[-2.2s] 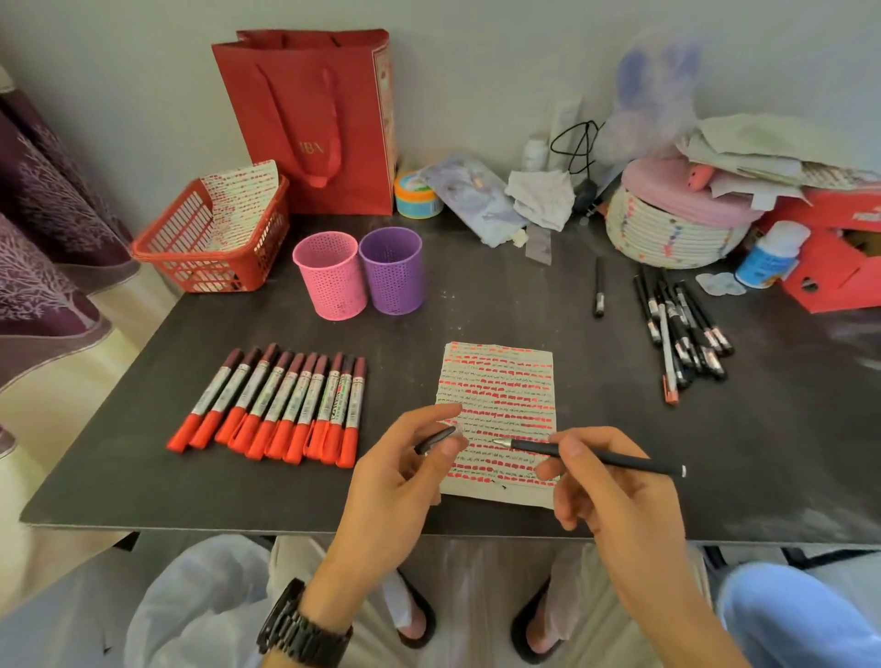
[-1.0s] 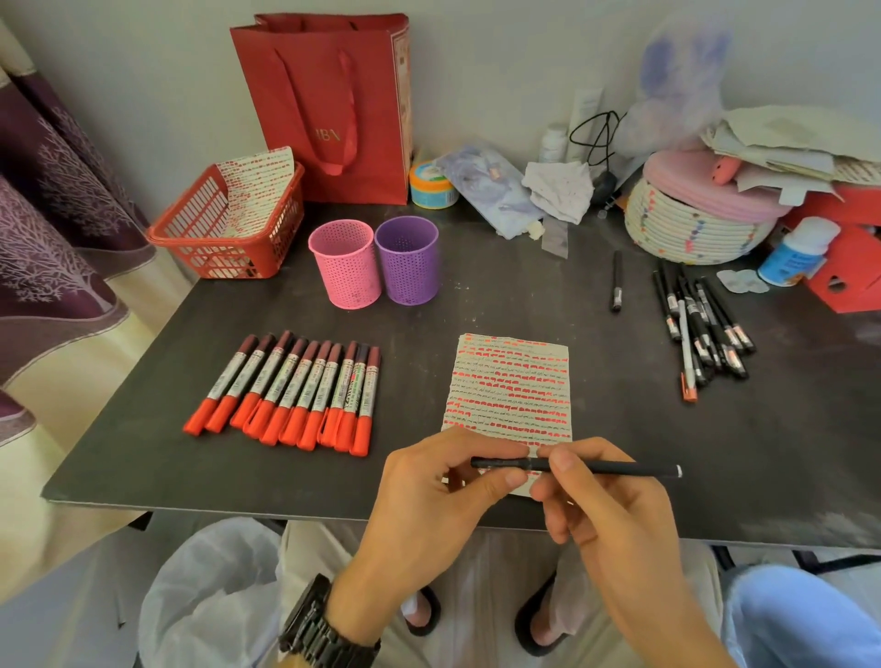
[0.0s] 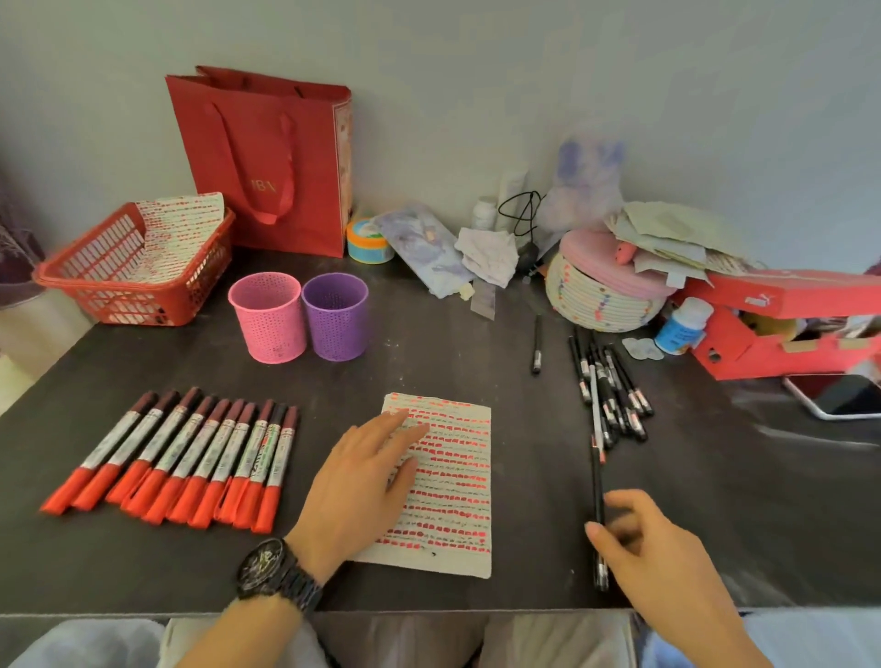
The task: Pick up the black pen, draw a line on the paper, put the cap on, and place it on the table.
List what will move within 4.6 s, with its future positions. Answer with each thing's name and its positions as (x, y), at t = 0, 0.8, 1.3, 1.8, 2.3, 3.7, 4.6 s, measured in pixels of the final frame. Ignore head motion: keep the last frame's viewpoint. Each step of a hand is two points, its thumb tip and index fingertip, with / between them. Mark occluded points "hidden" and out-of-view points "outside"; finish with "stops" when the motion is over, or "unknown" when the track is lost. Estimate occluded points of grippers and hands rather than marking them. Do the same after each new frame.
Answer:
black pen: (599, 521) (543, 515) stops
black pen: (537, 344) (537, 344) (534, 329) (515, 360) (481, 504) (553, 556) (490, 511)
left hand: (414, 461)/(424, 422) (412, 465)/(418, 431) (414, 458)/(418, 423) (414, 456)/(418, 422) (405, 459)/(413, 448) (414, 619)/(416, 633) (434, 585)/(438, 549)
right hand: (584, 531)/(596, 509) (566, 483)/(576, 479) (514, 358)/(524, 340) (513, 371)/(526, 356) (478, 510)/(471, 489) (550, 530)/(539, 532) (450, 495)/(462, 523)

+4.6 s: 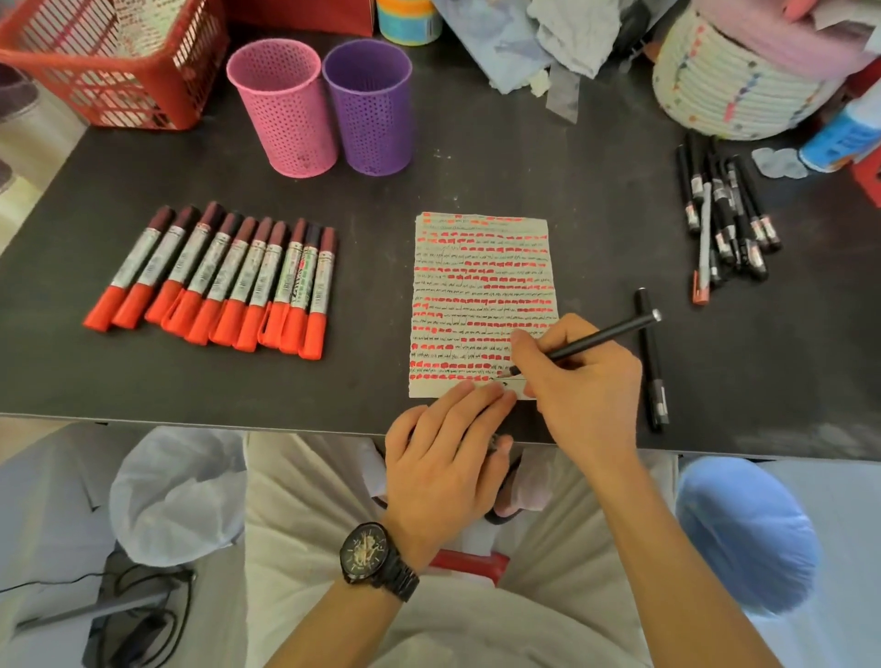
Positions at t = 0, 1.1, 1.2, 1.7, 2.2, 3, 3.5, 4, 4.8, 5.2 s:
black pen: (581, 346) (578, 346) (578, 347) (582, 345) (627, 360) (777, 304) (727, 251) (607, 285) (657, 366) (837, 348)
paper with red and black marks: (483, 304) (483, 304) (483, 304) (483, 304) (483, 304) (508, 316) (501, 301) (501, 301) (501, 301) (493, 302)
left hand: (497, 418)/(502, 384) (498, 414)/(502, 384) (497, 414)/(502, 384) (499, 418)/(503, 388) (501, 426)/(508, 395) (487, 295)/(490, 199) (467, 276)/(477, 243) (489, 307)/(502, 263) (561, 407)/(588, 367) (458, 354)/(460, 326)
right hand: (519, 330)/(533, 359) (523, 332)/(539, 363) (523, 333)/(539, 364) (527, 335)/(544, 365) (566, 310)/(559, 350) (677, 277)/(644, 283) (642, 265)/(610, 267) (568, 293)/(539, 295) (545, 373)/(555, 368) (743, 363)/(748, 342)

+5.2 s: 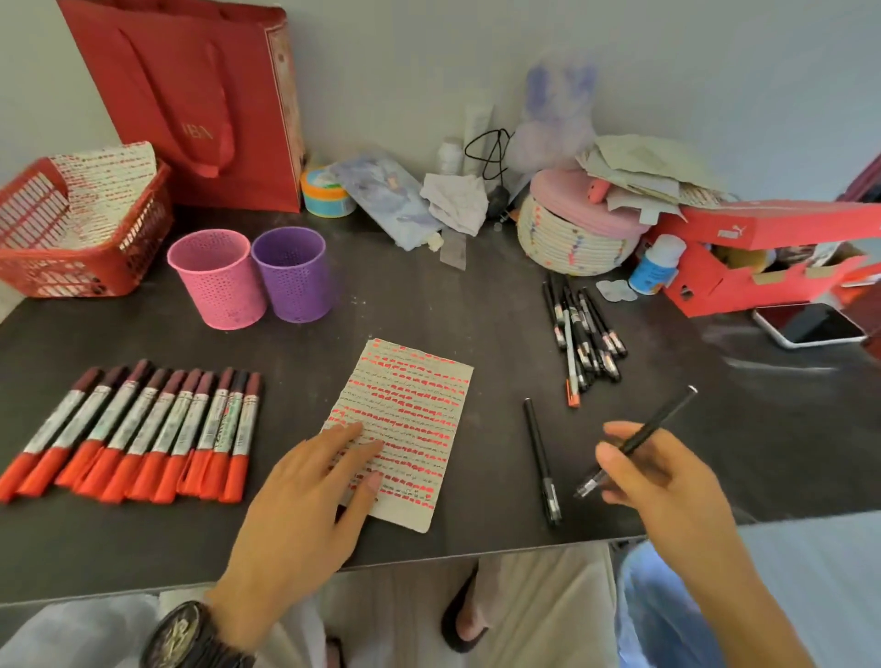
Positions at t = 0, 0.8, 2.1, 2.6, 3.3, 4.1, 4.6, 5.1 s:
black pen: (636, 441) (562, 455) (539, 458) stops
black pen: hidden (551, 299) (551, 299) (552, 283) (556, 288) (486, 401) (469, 547) (458, 598)
left hand: (371, 479)/(376, 450) (365, 486)/(370, 461) (375, 505)/(383, 465) (378, 499)/(384, 459) (378, 492)/(387, 455) (377, 492)/(383, 452) (422, 562)/(428, 530) (427, 618)/outside
right hand: (599, 456)/(597, 438) (557, 451)/(565, 440) (568, 358)/(570, 359) (545, 322)/(559, 318) (557, 327)/(569, 324) (476, 419)/(465, 426) (431, 568)/(428, 554) (432, 588)/(420, 606)

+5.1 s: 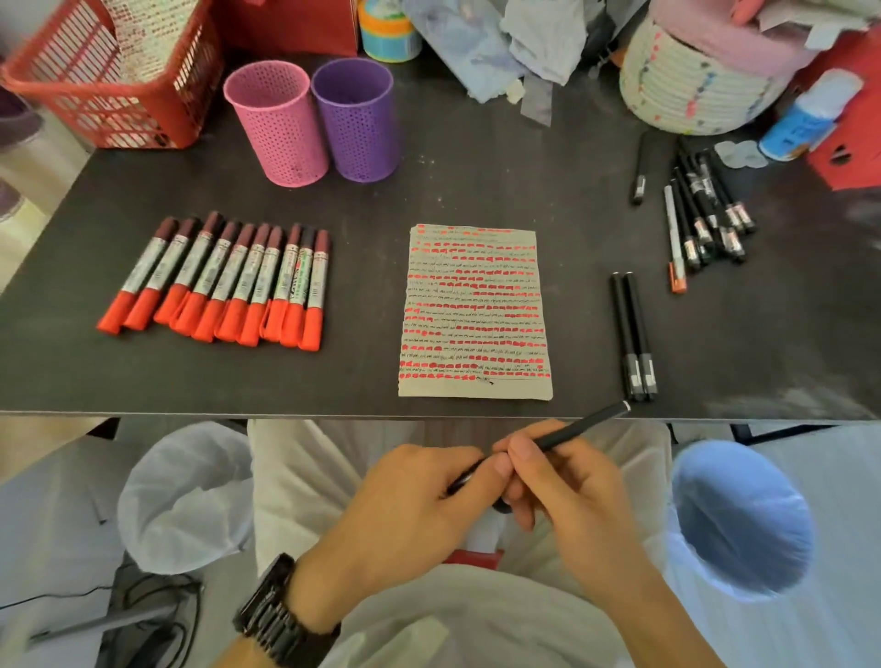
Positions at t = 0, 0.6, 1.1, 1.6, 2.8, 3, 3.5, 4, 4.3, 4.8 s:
black pen: (542, 445) (593, 332) (569, 327) (562, 331) (565, 329) (586, 315) (589, 312) (682, 245) (751, 184) (695, 192)
left hand: (508, 460)/(488, 504) (484, 383)/(465, 334) (487, 373)/(463, 323) (487, 374)/(463, 324) (488, 378)/(468, 329) (487, 371)/(466, 326) (459, 330)/(469, 323) (479, 268)/(487, 237) (510, 234)/(532, 196) (515, 231)/(548, 185)
right hand: (511, 437)/(498, 452) (541, 295)/(534, 332) (521, 321)/(538, 351) (521, 325)/(540, 356) (525, 325)/(539, 353) (533, 289)/(545, 333) (552, 299)/(547, 304) (642, 245)/(600, 257) (695, 214)/(639, 227) (608, 241)/(607, 229)

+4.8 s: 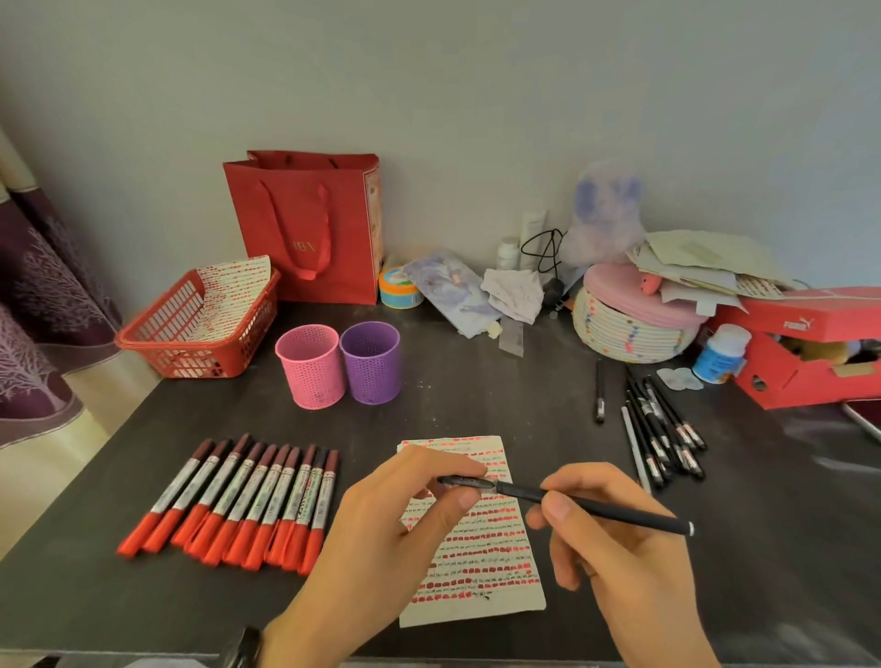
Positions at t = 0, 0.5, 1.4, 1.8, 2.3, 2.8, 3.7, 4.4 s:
black pen: (571, 503) (555, 507) (638, 559) (620, 554) (609, 556) (606, 559) (603, 566) (603, 566)
black pen: (599, 390) (599, 390) (599, 390) (599, 390) (599, 390) (599, 390) (581, 396) (545, 429)
left hand: (475, 497)/(495, 466) (489, 522)/(496, 492) (433, 565)/(434, 540) (433, 566)/(434, 540) (433, 566)/(434, 540) (433, 570)/(433, 540) (431, 565)/(440, 529) (433, 569)/(438, 535)
right hand: (544, 505)/(543, 495) (541, 516)/(520, 497) (634, 565)/(641, 514) (626, 544)/(632, 532) (616, 546)/(621, 541) (615, 529)/(624, 530) (568, 412)/(585, 403) (540, 443)/(519, 431)

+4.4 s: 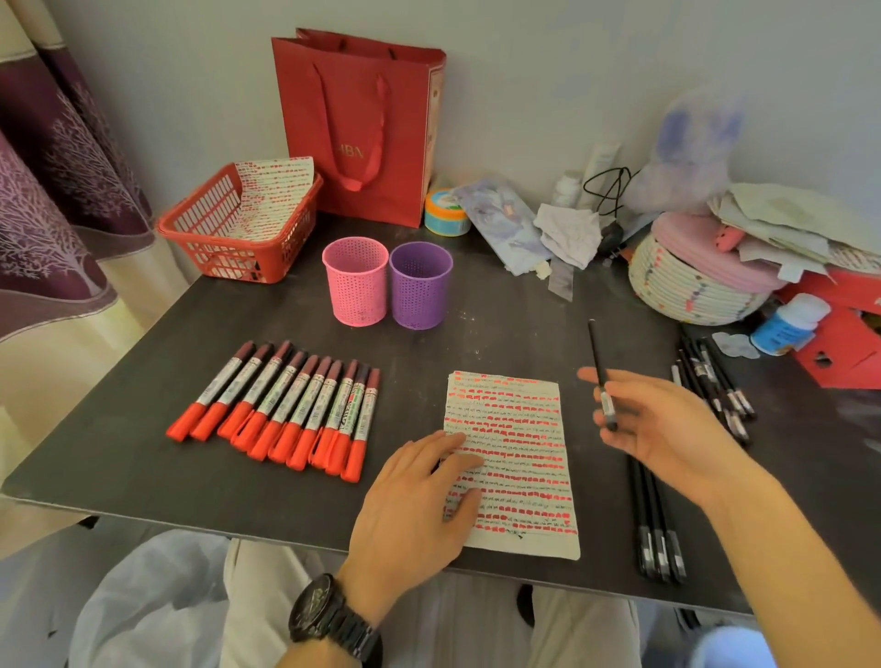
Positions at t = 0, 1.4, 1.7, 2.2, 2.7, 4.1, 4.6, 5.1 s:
black pen: (602, 375) (570, 631) (690, 575) (610, 490) (601, 497) (599, 497) (620, 492) (602, 481)
left hand: (475, 492)/(479, 462) (539, 662)/(476, 667) (503, 574)/(476, 588) (531, 540)/(495, 481) (532, 539)/(493, 480) (532, 542)/(493, 482) (508, 476)/(498, 479) (496, 461)/(501, 422)
right hand: (600, 388)/(578, 373) (553, 614)/(535, 615) (630, 532)/(637, 551) (551, 460)/(568, 494) (555, 485)/(570, 513) (556, 488)/(571, 513) (593, 458)/(578, 478) (582, 467)/(569, 465)

